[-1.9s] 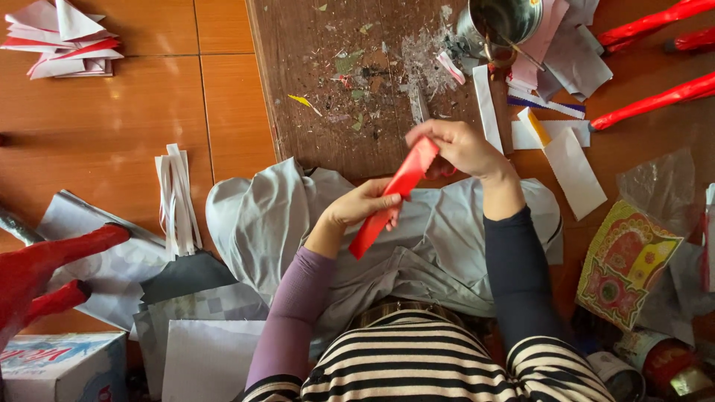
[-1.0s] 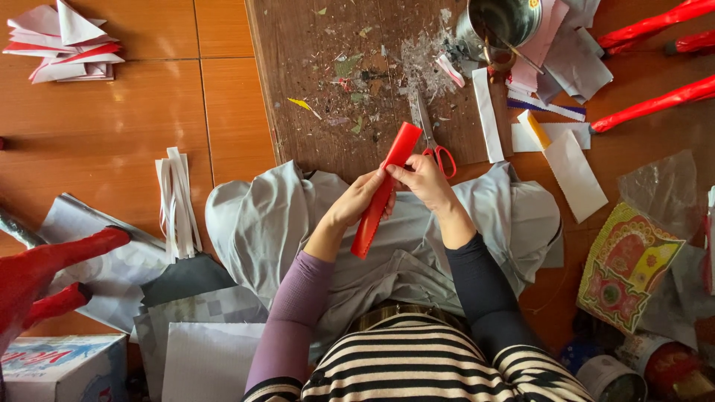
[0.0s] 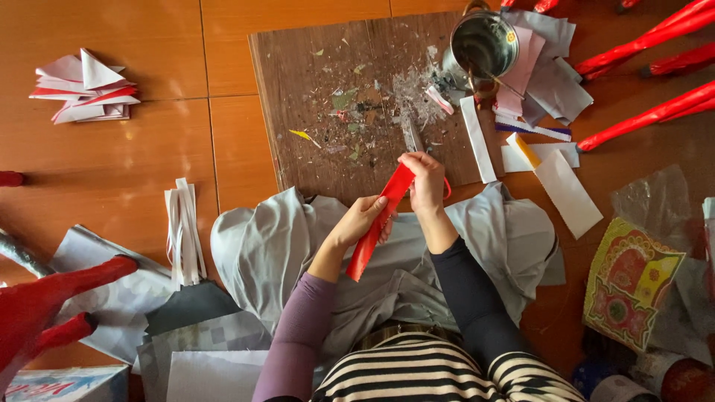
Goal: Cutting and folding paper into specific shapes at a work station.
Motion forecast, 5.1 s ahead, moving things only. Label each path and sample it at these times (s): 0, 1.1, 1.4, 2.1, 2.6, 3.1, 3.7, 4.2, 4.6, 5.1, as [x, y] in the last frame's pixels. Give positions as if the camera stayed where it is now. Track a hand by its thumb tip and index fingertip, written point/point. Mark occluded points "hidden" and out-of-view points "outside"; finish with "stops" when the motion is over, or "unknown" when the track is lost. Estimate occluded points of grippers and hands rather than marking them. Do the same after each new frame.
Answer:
red paper strip: [380, 219] [404, 163] [402, 164] [412, 171] [427, 168] [427, 165] [410, 173] [389, 156] [325, 164] [303, 169]
red-handled scissors: [416, 145] [416, 145] [416, 145] [416, 145] [416, 145] [416, 145] [416, 145] [416, 145] [416, 145] [394, 176]
left hand: [383, 195]/[393, 214] [381, 195]/[391, 207] [379, 190]/[387, 197] [381, 202]/[379, 205] [379, 202]/[371, 210] [375, 192]/[372, 200] [375, 191]/[374, 198] [328, 173]/[332, 172] [318, 171]/[318, 155] [299, 170]/[303, 161]
right hand: [408, 155]/[406, 156] [385, 173]/[386, 181] [379, 180]/[382, 188] [387, 180]/[389, 187] [403, 172]/[401, 174] [402, 171]/[399, 176] [396, 172]/[396, 174] [451, 148]/[452, 150] [363, 208]/[361, 208] [412, 194]/[420, 167]

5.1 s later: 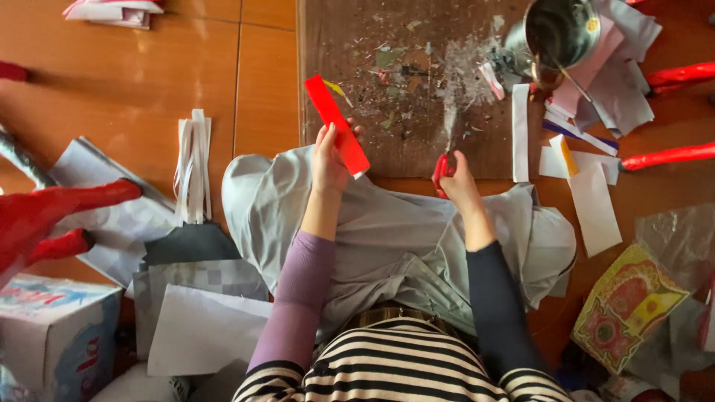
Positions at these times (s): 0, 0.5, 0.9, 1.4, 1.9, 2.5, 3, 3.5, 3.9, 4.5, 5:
red paper strip: [336, 125] [326, 124] [337, 119] [356, 117] [369, 127] [381, 154] [398, 172] [387, 159] [369, 140] [361, 155] [338, 142]
red-handled scissors: [448, 154] [375, 234] [378, 219] [386, 209] [391, 203] [397, 198] [414, 176] [428, 168] [401, 150] [391, 153] [378, 217]
left hand: [332, 126]/[338, 117] [321, 125]/[326, 117] [345, 133]/[340, 114] [359, 140]/[339, 108] [370, 146]/[371, 127] [377, 150]/[375, 151] [397, 172]/[396, 173] [385, 153]/[383, 155] [366, 137]/[370, 135] [355, 133]/[364, 124] [321, 123]/[331, 112]
right hand: [439, 177]/[454, 151] [404, 247]/[377, 257] [403, 223]/[370, 229] [398, 214]/[378, 221] [398, 211]/[381, 217] [403, 207]/[383, 218] [417, 188]/[397, 192] [411, 182]/[409, 174] [386, 171]/[389, 154] [379, 173]/[385, 160] [376, 236]/[379, 218]

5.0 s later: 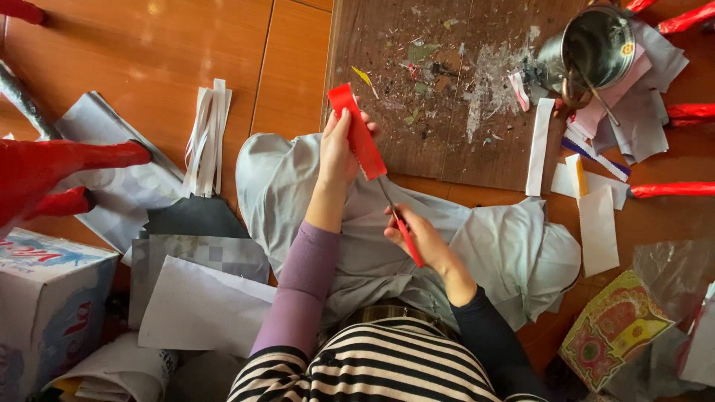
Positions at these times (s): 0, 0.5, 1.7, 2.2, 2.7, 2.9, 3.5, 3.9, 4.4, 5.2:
red paper strip: [357, 131] [347, 119] [364, 142] [364, 144] [386, 157] [389, 154] [398, 107] [341, 108] [340, 106] [352, 115]
red-handled scissors: [397, 217] [387, 212] [384, 200] [384, 207] [395, 194] [398, 190] [425, 158] [390, 201] stops
left hand: [343, 109]/[354, 98] [337, 107]/[346, 101] [352, 114]/[363, 113] [354, 114]/[355, 123] [378, 129]/[384, 137] [381, 129]/[389, 141] [390, 139]/[398, 146] [333, 105]/[345, 100] [338, 108]/[351, 107] [343, 110]/[357, 115]
right hand: [384, 232]/[388, 214] [376, 225]/[383, 224] [373, 211]/[376, 211] [371, 219]/[377, 218] [381, 197]/[382, 189] [384, 195]/[385, 195] [416, 168]/[409, 165] [382, 219]/[384, 208] [373, 212]/[380, 210] [376, 215]/[383, 210]

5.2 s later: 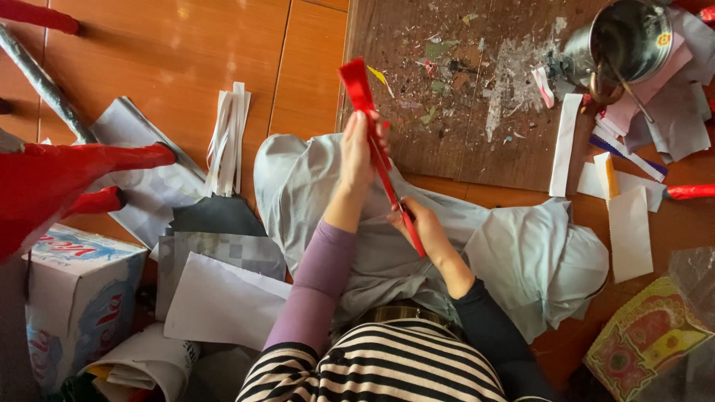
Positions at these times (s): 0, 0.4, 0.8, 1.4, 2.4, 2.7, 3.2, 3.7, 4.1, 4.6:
red paper strip: [366, 117] [370, 130] [380, 137] [392, 141] [406, 165] [398, 116] [403, 197] [384, 147] [131, 85] [159, 118]
red-handled scissors: [400, 207] [401, 211] [402, 207] [403, 202] [412, 181] [473, 188] [462, 155] [518, 151] [482, 172] [448, 174]
left hand: [358, 113]/[372, 117] [357, 112]/[371, 117] [361, 113]/[380, 119] [376, 119]/[378, 122] [397, 133]/[396, 136] [360, 113]/[359, 114] [415, 186]/[416, 181] [356, 175]/[362, 156] [162, 113]/[149, 97] [225, 134]/[206, 112]
right hand: [390, 217]/[397, 211] [390, 220]/[396, 215] [390, 211]/[399, 214] [390, 207]/[400, 205] [399, 190]/[404, 184] [470, 176]/[461, 176] [425, 180]/[437, 165] [471, 163]/[483, 151] [454, 184]/[459, 174] [440, 181]/[456, 170]

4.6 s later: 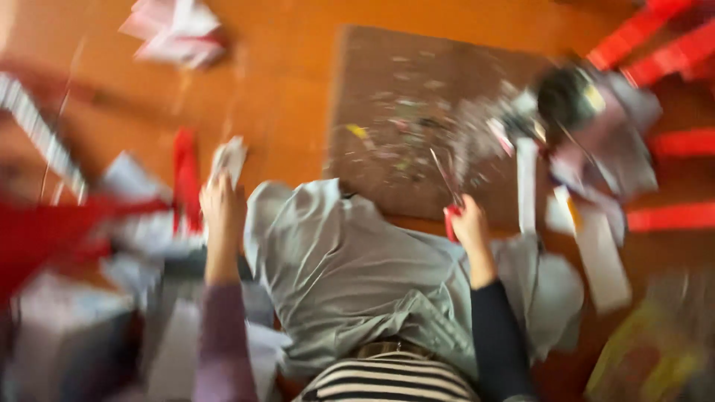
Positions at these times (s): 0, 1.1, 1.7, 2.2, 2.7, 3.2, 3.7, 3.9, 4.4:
red-handled scissors: [455, 201] [462, 180] [461, 172] stops
yellow and red ornate paper packet: [642, 352] [642, 352] [642, 352] [648, 367] [611, 326] [619, 318] stops
left hand: [242, 188]/[224, 171] [459, 271]/[457, 271] [472, 310]/[469, 303] [474, 308]/[465, 298] [473, 304]/[462, 296] [476, 298]/[461, 287] [469, 296]/[452, 286] [506, 305]/[498, 298] [560, 322]/[555, 319]
right hand: [446, 209]/[460, 196] [459, 189]/[471, 184] [595, 354]/[603, 367] [573, 371]/[571, 370] [539, 345]/[533, 341] [615, 400]/outside [632, 396]/[626, 392] [630, 394]/[629, 393] outside

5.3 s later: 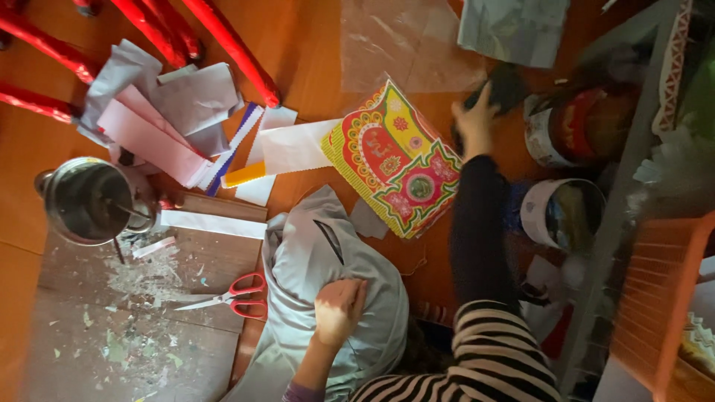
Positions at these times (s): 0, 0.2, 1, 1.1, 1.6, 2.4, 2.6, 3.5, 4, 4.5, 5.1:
red-handled scissors: [227, 298] [227, 298] [227, 298] [227, 298] [227, 298] [227, 298] [227, 298] [238, 302] [232, 309] [231, 307] [221, 333]
dark cloth: [495, 96] [483, 85] [577, 47] [612, 41] hidden hidden hidden hidden hidden hidden hidden
left hand: [365, 283]/[360, 287] [365, 280]/[359, 287] [363, 281]/[359, 285] [363, 281]/[360, 286] [358, 286]/[352, 292] [368, 301]/[365, 299] [365, 332]/[363, 314] outside/[340, 398] outside outside outside
right hand: [458, 95]/[492, 75] [463, 108]/[469, 94] [557, 94]/[567, 56] [581, 93]/[590, 52] [643, 42]/[670, 3] [470, 83]/[471, 78] [313, 182]/[312, 182] [254, 307]/[250, 302] [251, 303]/[247, 296] [261, 295]/[260, 287] [219, 368]/[218, 357]

